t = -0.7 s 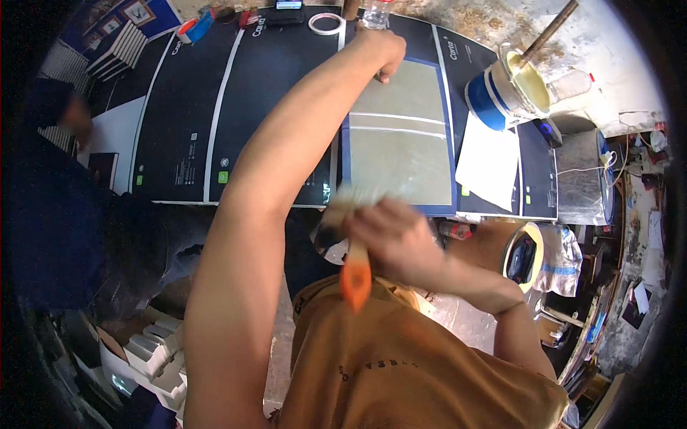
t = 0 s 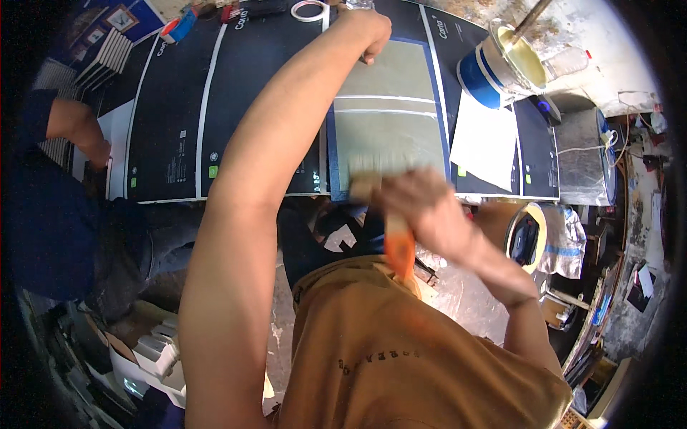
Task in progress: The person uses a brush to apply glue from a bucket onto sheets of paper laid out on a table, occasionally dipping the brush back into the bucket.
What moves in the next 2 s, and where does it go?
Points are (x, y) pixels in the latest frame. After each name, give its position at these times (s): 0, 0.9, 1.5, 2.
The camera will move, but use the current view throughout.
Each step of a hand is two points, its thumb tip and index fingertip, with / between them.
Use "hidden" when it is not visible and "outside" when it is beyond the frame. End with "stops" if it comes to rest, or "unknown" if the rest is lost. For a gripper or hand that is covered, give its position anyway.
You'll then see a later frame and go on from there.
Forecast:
wide paintbrush with orange-tipped handle: (394, 211) (400, 207) (421, 217) (467, 238)
left hand: (366, 60)/(364, 40) (354, 61)/(347, 43) (359, 61)/(348, 40) (351, 61)/(341, 45)
right hand: (397, 213)/(384, 196) (393, 197)/(380, 183) (425, 223)/(410, 207) (468, 236)/(452, 226)

